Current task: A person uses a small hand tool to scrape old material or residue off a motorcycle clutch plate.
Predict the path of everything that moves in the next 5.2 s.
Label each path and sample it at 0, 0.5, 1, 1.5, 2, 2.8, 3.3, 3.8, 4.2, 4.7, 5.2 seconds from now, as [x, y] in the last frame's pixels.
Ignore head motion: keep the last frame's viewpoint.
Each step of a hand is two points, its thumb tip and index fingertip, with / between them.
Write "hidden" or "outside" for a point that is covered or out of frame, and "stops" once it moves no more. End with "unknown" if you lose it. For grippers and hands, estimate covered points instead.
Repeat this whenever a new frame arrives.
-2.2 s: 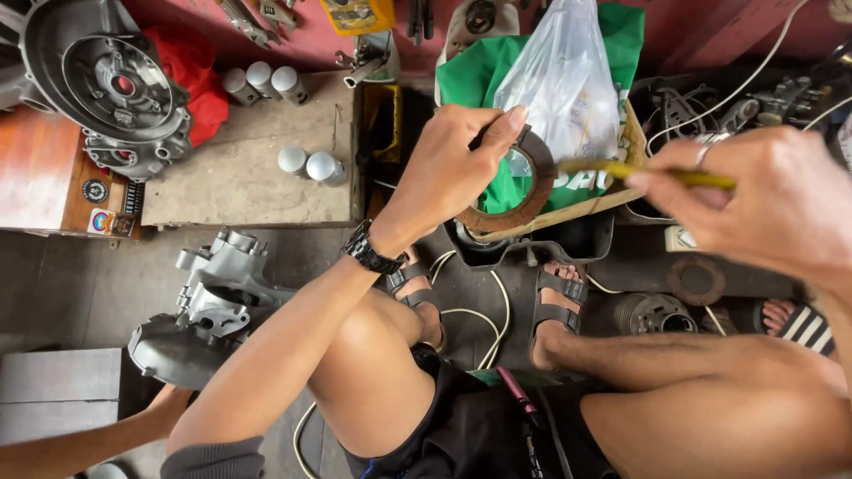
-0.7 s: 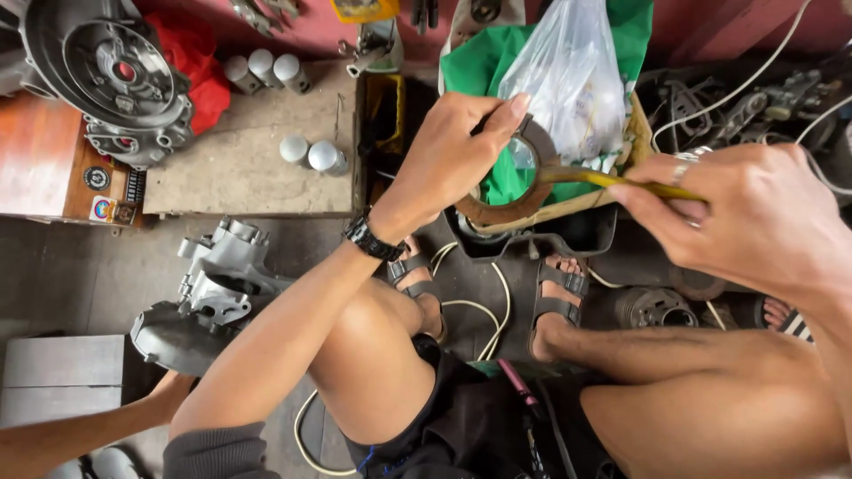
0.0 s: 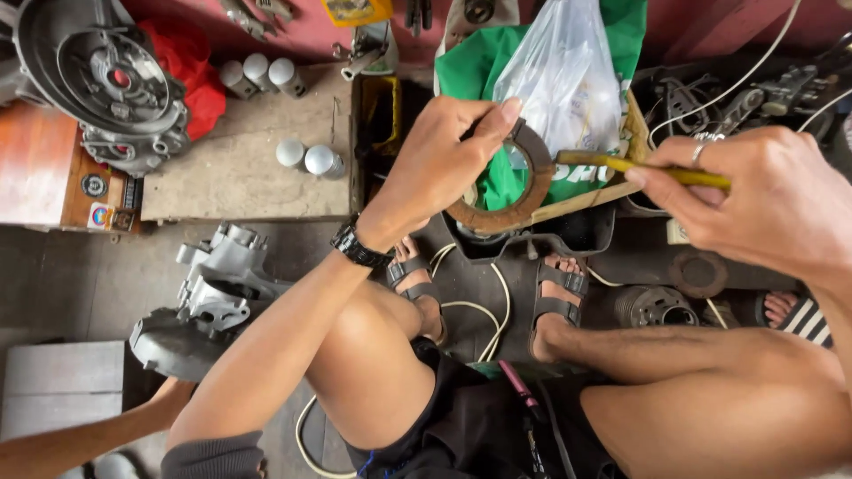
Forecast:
yellow-handled scraping tool: [642, 169] [645, 165] [636, 168] [623, 185] [605, 178] [605, 181] [621, 172] [598, 179] [618, 162] [591, 179] [586, 178]
left hand: [514, 107]/[481, 166] [509, 115]/[475, 164] [507, 112]/[476, 157] [515, 104]/[476, 144] [518, 103]/[479, 155] [519, 109]/[486, 163] [507, 108]/[475, 155] [521, 109]/[483, 166] [501, 106]/[464, 153] [510, 112]/[467, 165] [510, 109]/[468, 165]
right hand: [648, 170]/[652, 170] [651, 166]/[656, 166] [638, 172]/[643, 176] [621, 191]/[620, 186] [604, 182]/[608, 181] [603, 182]/[608, 179] [623, 172]/[629, 177] [605, 180]/[618, 181] [629, 168]/[635, 165] [600, 183]/[615, 178] [592, 180]/[608, 177]

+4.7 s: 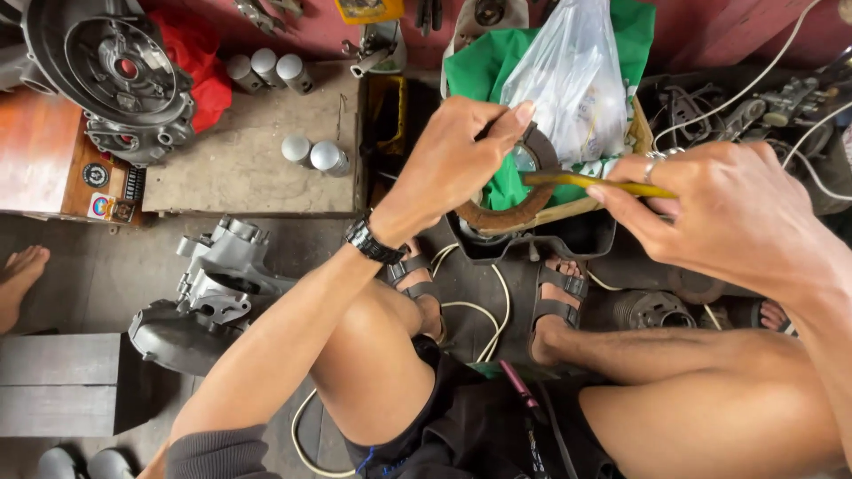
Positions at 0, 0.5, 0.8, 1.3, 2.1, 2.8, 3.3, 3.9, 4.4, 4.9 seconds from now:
rusty ring-shaped clutch plate: [507, 174] [505, 172] [502, 173] [506, 174] [504, 171] [536, 155] [590, 25] outside outside [547, 7]
yellow-handled scraping tool: [602, 184] [597, 182] [604, 178] [645, 164] [621, 180] [608, 120] [684, 58] [598, 77] [577, 86] [571, 79]
left hand: [526, 114]/[481, 165] [525, 111]/[482, 165] [515, 106]/[473, 161] [520, 108]/[474, 160] [522, 110]/[487, 152] [545, 88]/[518, 147] [524, 60]/[545, 81] [495, 36]/[528, 46] [508, 41]/[521, 56] [509, 52]/[524, 61]
right hand: [611, 187]/[625, 183] [603, 184]/[619, 182] [618, 178]/[631, 174] [655, 157]/[671, 161] [621, 182]/[627, 181] [596, 154]/[610, 178] [643, 52]/[633, 75] [618, 98]/[586, 123] [590, 115]/[596, 161] [581, 109]/[587, 151]

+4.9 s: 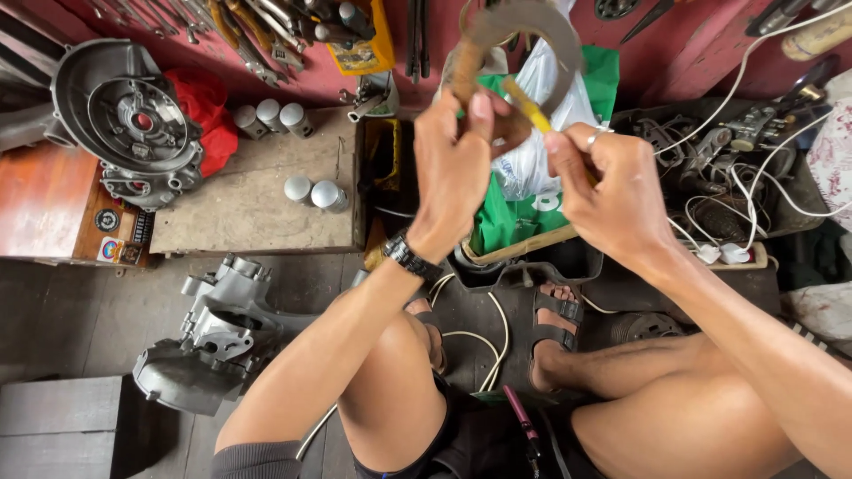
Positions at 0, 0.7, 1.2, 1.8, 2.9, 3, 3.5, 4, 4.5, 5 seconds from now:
rusty ring-shaped clutch plate: [516, 65] [504, 60] [516, 69] [497, 59] [497, 63] [449, 42] [459, 164] [486, 142] [465, 168] [500, 180]
yellow-handled scraping tool: [542, 122] [553, 130] [538, 133] [536, 131] [537, 129] [543, 152] [567, 232] [594, 112] [676, 128] [538, 236]
left hand: [487, 102]/[501, 108] [476, 90]/[494, 97] [481, 102]/[499, 111] [463, 86]/[482, 95] [467, 91]/[487, 92] [426, 77]/[444, 84] [429, 192]/[446, 188] [452, 167]/[472, 172] [432, 198]/[453, 197] [471, 211]/[486, 214]
right hand: [553, 147]/[561, 183] [558, 153]/[564, 189] [548, 157]/[559, 188] [545, 153]/[554, 182] [542, 150]/[559, 188] [549, 173]/[559, 206] [571, 251]/[566, 284] [598, 122]/[591, 177] [690, 140]/[666, 181] [547, 249]/[548, 269]

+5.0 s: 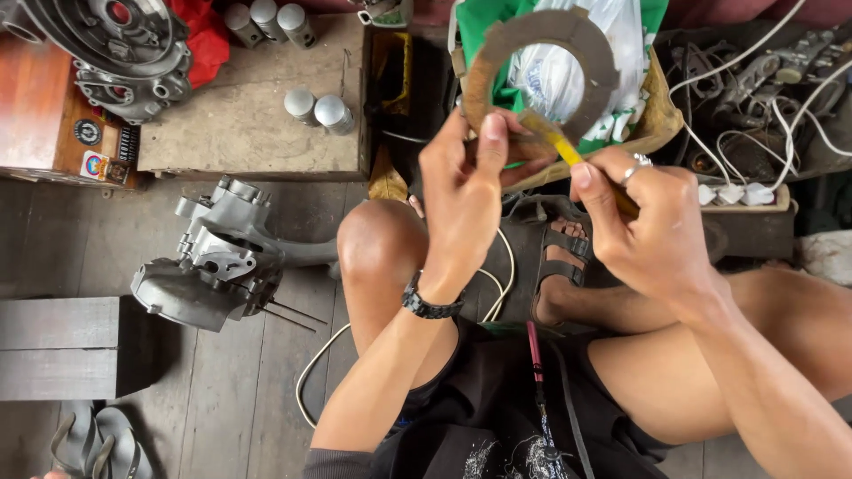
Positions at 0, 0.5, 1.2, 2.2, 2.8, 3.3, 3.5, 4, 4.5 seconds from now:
rusty ring-shaped clutch plate: [539, 82] [525, 73] [553, 79] [521, 84] [497, 74] [504, 76] stops
yellow-handled scraping tool: [572, 158] [569, 149] [589, 149] outside outside outside outside outside outside
translucent white plastic bag: [583, 64] [583, 64] [583, 64] [583, 64] [583, 64] outside outside outside outside
left hand: [501, 121]/[516, 128] [484, 108]/[503, 103] [503, 104]/[534, 120] [489, 113]/[507, 125] [465, 105]/[487, 113] [474, 104]/[495, 115] [477, 99]/[500, 107] [480, 101]/[503, 110] [475, 105]/[496, 107]
right hand: [581, 174]/[579, 197] [572, 169]/[572, 185] [603, 162]/[588, 207] outside outside outside outside outside outside

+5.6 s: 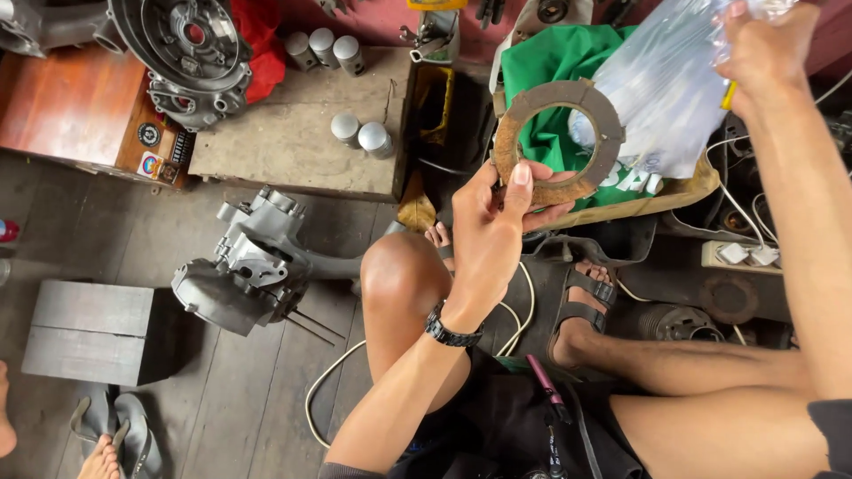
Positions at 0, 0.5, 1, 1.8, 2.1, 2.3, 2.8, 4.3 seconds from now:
rusty ring-shaped clutch plate: [556, 142] [566, 150] [647, 156] hidden hidden hidden [490, 49] [591, 75]
yellow-handled scraping tool: [731, 90] [746, 89] [497, 29] [214, 64] [222, 58] [239, 62] [282, 83] hidden
translucent white plastic bag: [656, 93] [666, 106] [434, 76] [210, 119] [213, 113] [224, 116] [247, 132] [314, 151]
left hand: [525, 170]/[544, 174] [532, 175]/[551, 185] [580, 197]/[608, 193] [530, 114]/[524, 116] [509, 109]/[512, 111] [495, 103]/[506, 100] [487, 49]/[500, 126] [562, 97]/[574, 104]
right hand: [738, 3]/[759, 17] outside/[748, 4] outside [198, 72]/[211, 78] [209, 69]/[214, 66] [226, 73]/[234, 73] [267, 93]/[278, 95] [557, 152]/[546, 145]

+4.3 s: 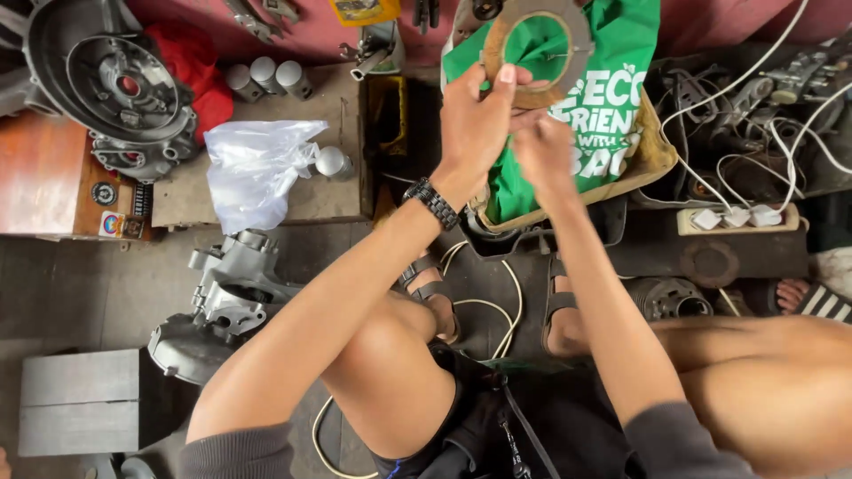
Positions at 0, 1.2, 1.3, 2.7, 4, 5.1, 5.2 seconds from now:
rusty ring-shaped clutch plate: [538, 49] [560, 84] [567, 82] [559, 86] [545, 73] [557, 116] [565, 115]
yellow-handled scraping tool: hidden [586, 128] [582, 131] [586, 131] [583, 162] [616, 218] [623, 201]
left hand: [512, 77]/[526, 83] [542, 95]/[559, 110] [539, 99]/[551, 105] [536, 95]/[555, 111] [513, 91]/[523, 100] [514, 122]/[538, 144] [522, 122]/[548, 143]
right hand: [521, 135]/[509, 130] [597, 150]/[578, 168] [588, 144]/[577, 162] [596, 151]/[576, 170] [586, 179]/[580, 201] [629, 229]/[614, 248] [638, 209]/[621, 233]

